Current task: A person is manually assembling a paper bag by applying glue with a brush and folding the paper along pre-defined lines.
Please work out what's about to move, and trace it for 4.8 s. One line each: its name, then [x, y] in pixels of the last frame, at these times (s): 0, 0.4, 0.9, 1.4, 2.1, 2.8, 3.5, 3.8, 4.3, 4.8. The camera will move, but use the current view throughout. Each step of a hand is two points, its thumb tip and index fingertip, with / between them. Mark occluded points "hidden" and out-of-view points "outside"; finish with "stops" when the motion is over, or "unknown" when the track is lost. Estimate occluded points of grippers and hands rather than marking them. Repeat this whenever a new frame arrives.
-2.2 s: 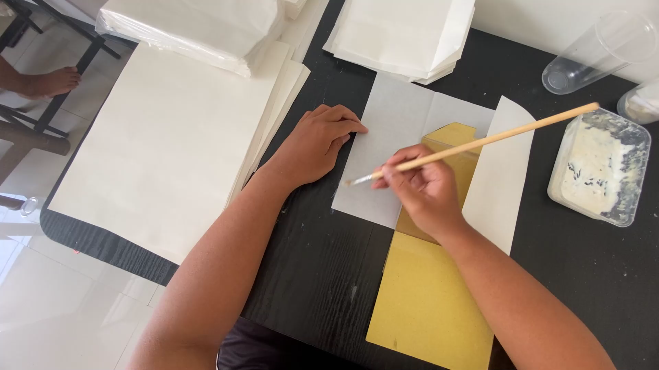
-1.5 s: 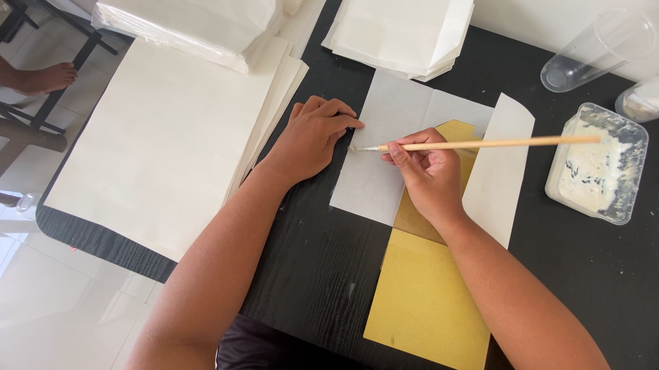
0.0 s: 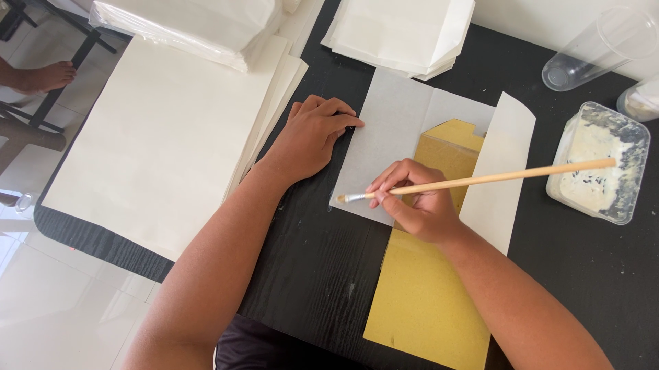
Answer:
long wooden glue brush: [477, 180] [502, 174] outside outside outside outside outside outside outside [497, 77]
left hand: [342, 127]/[357, 127] [355, 139]/[357, 128] [414, 247]/[441, 207] [410, 243]/[420, 213] [429, 270]/[473, 232] [435, 290]/[465, 252] [436, 288]/[463, 253] [436, 287]/[463, 253] [432, 289]/[462, 232] [430, 290]/[456, 232]
right hand: [377, 196]/[384, 195] [398, 171]/[405, 166] [627, 151]/[648, 144] [652, 166]/[637, 175] [649, 170]/[638, 175] outside/[648, 166] outside/[647, 165] outside outside [433, 103]/[443, 105]

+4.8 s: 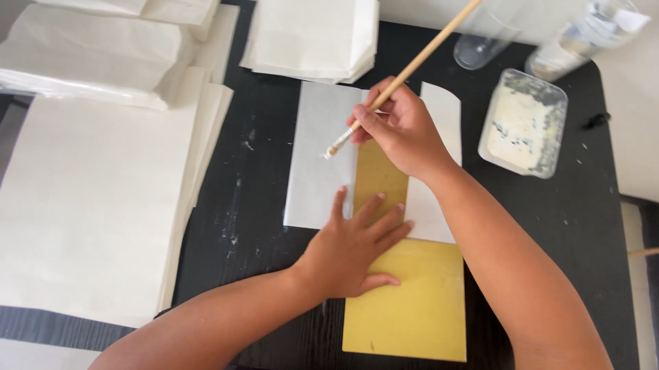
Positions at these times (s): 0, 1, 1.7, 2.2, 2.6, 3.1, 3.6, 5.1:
long wooden glue brush: [408, 73] [354, 68] [385, 60] [391, 63] [389, 66] [397, 63] [405, 64] [380, 69]
left hand: [400, 285]/[412, 223] [399, 277]/[405, 216] [398, 276]/[405, 215] [398, 276]/[406, 215] [398, 276]/[405, 216] [398, 276]/[405, 215] [398, 276]/[405, 214] [390, 251]/[384, 188]
right hand: [357, 108]/[367, 108] [312, 131]/[320, 120] [321, 118]/[326, 110] [322, 119]/[327, 110] [318, 123]/[323, 117] [321, 116]/[327, 112] [324, 114]/[329, 108] [314, 129]/[316, 123]

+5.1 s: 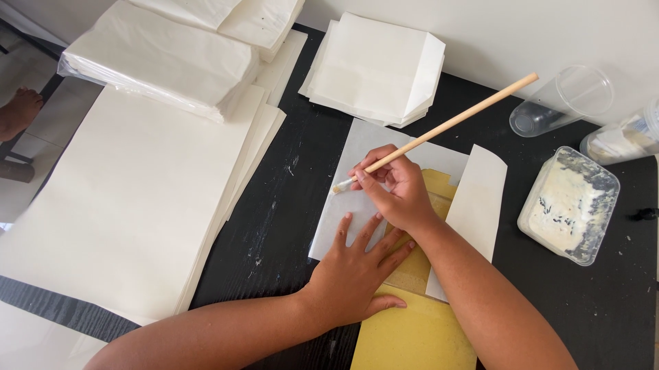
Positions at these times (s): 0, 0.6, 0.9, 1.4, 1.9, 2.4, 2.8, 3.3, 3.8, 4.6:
long wooden glue brush: [436, 132] [439, 133] [462, 137] [451, 137] [458, 141] [465, 143] [485, 137] [445, 123] [448, 132] [458, 133]
right hand: [357, 175]/[360, 168] [358, 175]/[362, 170] [373, 156]/[384, 155] [369, 159]/[378, 156] [372, 158]/[382, 157] [378, 151]/[386, 148] [384, 154]/[392, 153] [365, 160]/[373, 159] [365, 161]/[371, 161] [373, 160]/[374, 163]

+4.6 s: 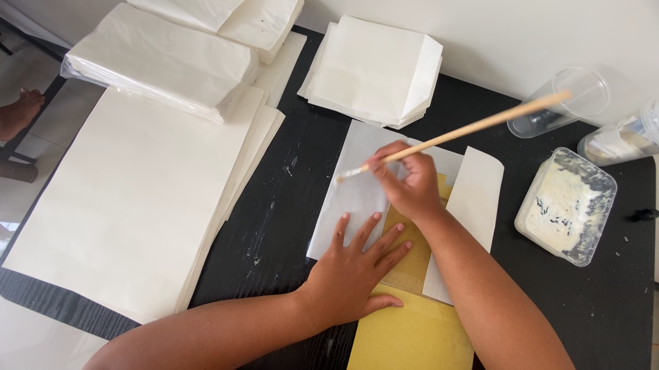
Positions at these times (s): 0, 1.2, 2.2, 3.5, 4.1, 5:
long wooden glue brush: [454, 135] [453, 189] outside outside outside [523, 86]
left hand: [402, 308]/[410, 244] [402, 307]/[410, 241] [397, 288]/[410, 251] [389, 285]/[415, 253] [390, 285]/[415, 252] [392, 282]/[398, 228]
right hand: [370, 161]/[372, 164] [368, 161]/[366, 157] [618, 226]/[617, 230] [589, 220]/[575, 226] [649, 227]/[631, 227] [427, 128]/[433, 122]

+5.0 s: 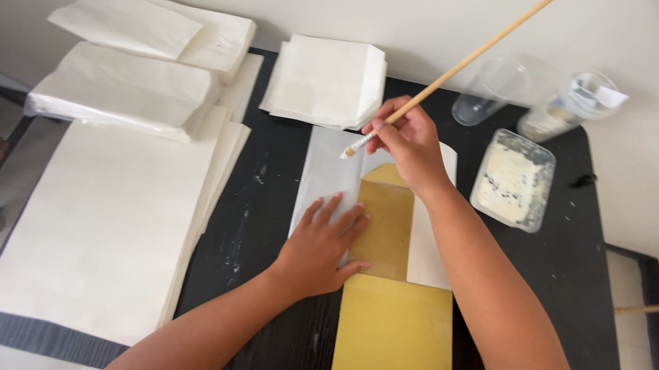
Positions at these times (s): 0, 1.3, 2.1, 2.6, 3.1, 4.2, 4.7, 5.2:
long wooden glue brush: [447, 76] [404, 95] [410, 107] [399, 85] [408, 96] [409, 124] [409, 131] [412, 110]
right hand: [375, 121]/[380, 116] [329, 129]/[330, 127] [334, 133]/[340, 132] [329, 122]/[336, 125] [332, 120]/[338, 125] [335, 138]/[337, 136] [331, 129]/[335, 127] [333, 119]/[344, 124]

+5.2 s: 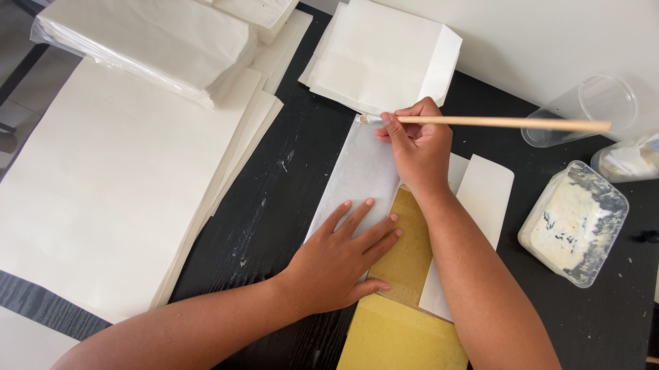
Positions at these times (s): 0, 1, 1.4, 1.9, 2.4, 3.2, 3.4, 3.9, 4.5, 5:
long wooden glue brush: [485, 122] [485, 138] [480, 126] [478, 109] [457, 170] [475, 298] [594, 266] [569, 255] [575, 254] [575, 254]
left hand: [388, 291]/[399, 232] [389, 291]/[399, 232] [389, 291]/[399, 232] [389, 291]/[400, 232] [389, 292]/[399, 233] [384, 290]/[394, 234] [385, 289]/[390, 237] [387, 280]/[393, 252] [385, 284]/[397, 253] [378, 292]/[388, 236]
right hand: [384, 114]/[395, 121] [384, 118]/[389, 122] [377, 120]/[387, 127] [370, 131]/[377, 138] [366, 133]/[368, 131] [444, 204]/[437, 193] [634, 237]/[607, 200] [576, 224]/[575, 204] [530, 216]/[590, 187] [458, 224]/[469, 193]

